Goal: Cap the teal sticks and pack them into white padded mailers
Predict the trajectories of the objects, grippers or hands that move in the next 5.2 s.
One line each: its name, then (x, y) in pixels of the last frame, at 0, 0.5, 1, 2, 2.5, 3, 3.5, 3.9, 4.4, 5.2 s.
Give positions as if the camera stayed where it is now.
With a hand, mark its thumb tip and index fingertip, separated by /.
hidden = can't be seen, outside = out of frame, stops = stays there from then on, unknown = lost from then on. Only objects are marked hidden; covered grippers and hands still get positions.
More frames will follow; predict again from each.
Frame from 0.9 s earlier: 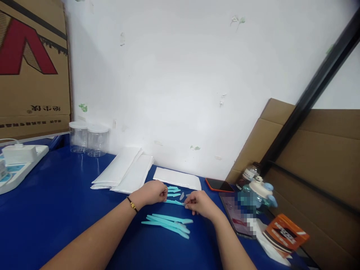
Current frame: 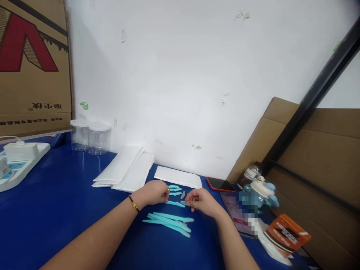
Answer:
teal stick: hidden hidden (174, 194) (172, 196) (172, 196) (172, 197) (171, 197) (171, 197) (171, 198) (173, 206)
clear plastic cap: (184, 202) (182, 205) (185, 213) stops
clear plastic cap: hidden hidden (190, 194) (185, 196) (183, 197) (180, 199) (182, 199) (181, 199) (181, 200) (182, 208)
right hand: (186, 205)/(186, 205) (184, 207)/(185, 207) (190, 196)/(185, 194) (188, 198)/(184, 197) (188, 200)/(183, 199) (186, 200)/(180, 199) (185, 201)/(181, 200) (186, 199)/(182, 199) (185, 201)/(181, 200) (198, 190)/(195, 190)

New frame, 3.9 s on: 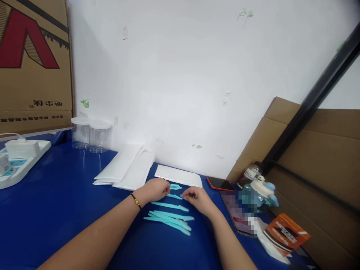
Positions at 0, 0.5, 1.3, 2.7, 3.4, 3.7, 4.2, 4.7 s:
teal stick: (172, 196) (172, 196) (173, 204) stops
teal stick: hidden hidden hidden (177, 193) (177, 199) (172, 201) stops
clear plastic cap: (182, 197) (181, 198) (182, 207) stops
clear plastic cap: hidden hidden (197, 194) (197, 194) (197, 194) (197, 195) (191, 193) (187, 192)
left hand: (165, 193)/(167, 196) (165, 192)/(167, 196) (167, 202)/(169, 203) (177, 186)/(176, 194) (177, 199)/(175, 200) (170, 193)/(170, 190) (170, 185)/(167, 188) (173, 186)/(171, 189)
right hand: (186, 197)/(183, 197) (186, 200)/(181, 199) (199, 189)/(195, 189) (194, 185)/(194, 186) (194, 189)/(191, 188) (200, 196)/(198, 196) (197, 196)/(194, 195) (190, 192)/(186, 192)

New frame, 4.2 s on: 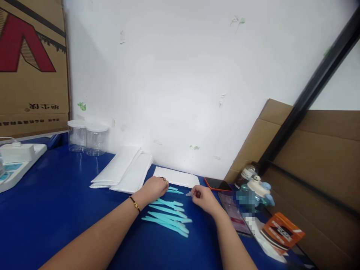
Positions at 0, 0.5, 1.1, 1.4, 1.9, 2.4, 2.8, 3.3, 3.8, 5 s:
clear plastic cap: (189, 194) (185, 193) (181, 198) (181, 198) (181, 198) (181, 198) hidden hidden hidden hidden
clear plastic cap: hidden hidden (189, 196) (187, 190) (186, 186) (184, 189) hidden hidden hidden hidden
bunch of teal sticks: (169, 218) (169, 218) (169, 218) (169, 218) (169, 218) (169, 218) (177, 214) (189, 209) (190, 210) (210, 186)
left hand: (168, 187)/(165, 190) (171, 187)/(169, 191) (163, 189)/(163, 189) (164, 186)/(163, 187) (165, 184)/(166, 185) (168, 188)/(170, 189) (167, 230)/(176, 193) (171, 215)/(175, 203) (175, 207)/(175, 199) (189, 187)/(191, 186)
right hand: (195, 197)/(192, 196) (188, 194)/(184, 193) (191, 196)/(190, 197) (188, 191)/(187, 191) (191, 185)/(189, 185) (184, 189)/(182, 190) (185, 193)/(183, 189) (192, 184)/(189, 184) (190, 181)/(182, 183) (199, 163)/(188, 163)

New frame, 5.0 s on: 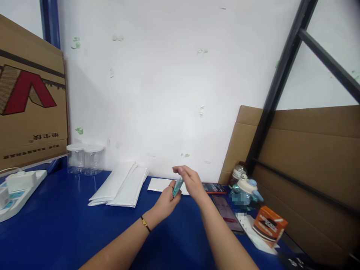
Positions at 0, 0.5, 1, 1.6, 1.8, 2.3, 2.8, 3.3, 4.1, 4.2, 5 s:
white padded mailer: (168, 186) (168, 186) (168, 186) (172, 187) (173, 186) (175, 191) (170, 219) (160, 220) (165, 225) (150, 242) (161, 242)
bunch of teal sticks: (177, 187) (168, 199) (179, 194) (208, 196) (208, 196) (232, 169) (214, 163) (194, 171) hidden hidden hidden
left hand: (178, 193)/(179, 192) (177, 200)/(176, 198) unknown
right hand: (181, 170)/(173, 171) (165, 179)/(159, 175) (169, 194)/(167, 190) (202, 188)/(201, 188) (204, 186)/(201, 189) (228, 155)/(223, 162) (207, 151)/(203, 161) (186, 162)/(182, 160) (193, 171)/(185, 170) (189, 186)/(175, 177) (182, 188)/(183, 192)

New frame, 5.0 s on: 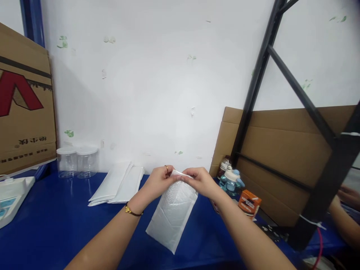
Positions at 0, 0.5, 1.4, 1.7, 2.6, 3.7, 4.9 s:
white padded mailer: (173, 212) (175, 212) (115, 218) (98, 220) (113, 208) stops
white padded mailer: (111, 181) (111, 181) (111, 181) (111, 181) (109, 176) (174, 165) (142, 168)
right hand: (182, 178)/(182, 182) (188, 178)/(193, 184) (165, 210)/(164, 212) (167, 207)/(166, 210) (170, 204)/(168, 207) unknown

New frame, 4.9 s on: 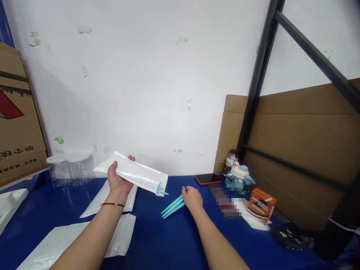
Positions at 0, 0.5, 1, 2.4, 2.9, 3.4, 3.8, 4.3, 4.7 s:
white padded mailer: (134, 173) (140, 176) (153, 177) hidden (171, 174) (174, 175) (169, 180) (168, 186) (168, 186)
bunch of teal sticks: (174, 206) (173, 213) (173, 213) (173, 213) (173, 213) (173, 213) (173, 213) (182, 209) (174, 205)
small bunch of teal sticks: (161, 189) (167, 192) (175, 196) (171, 204) (178, 188) (170, 202) (169, 203) (181, 203) (175, 200)
left hand: (117, 162)/(125, 158) (124, 165)/(131, 161) (142, 166)/(150, 162) unknown
right hand: (184, 188)/(185, 195) (181, 186)/(180, 184) (171, 200)/(167, 185) (184, 205)/(182, 206) (188, 193)/(186, 195) (184, 202)/(182, 204) (181, 203)/(179, 203) (183, 206)/(180, 200) (184, 210)/(181, 201)

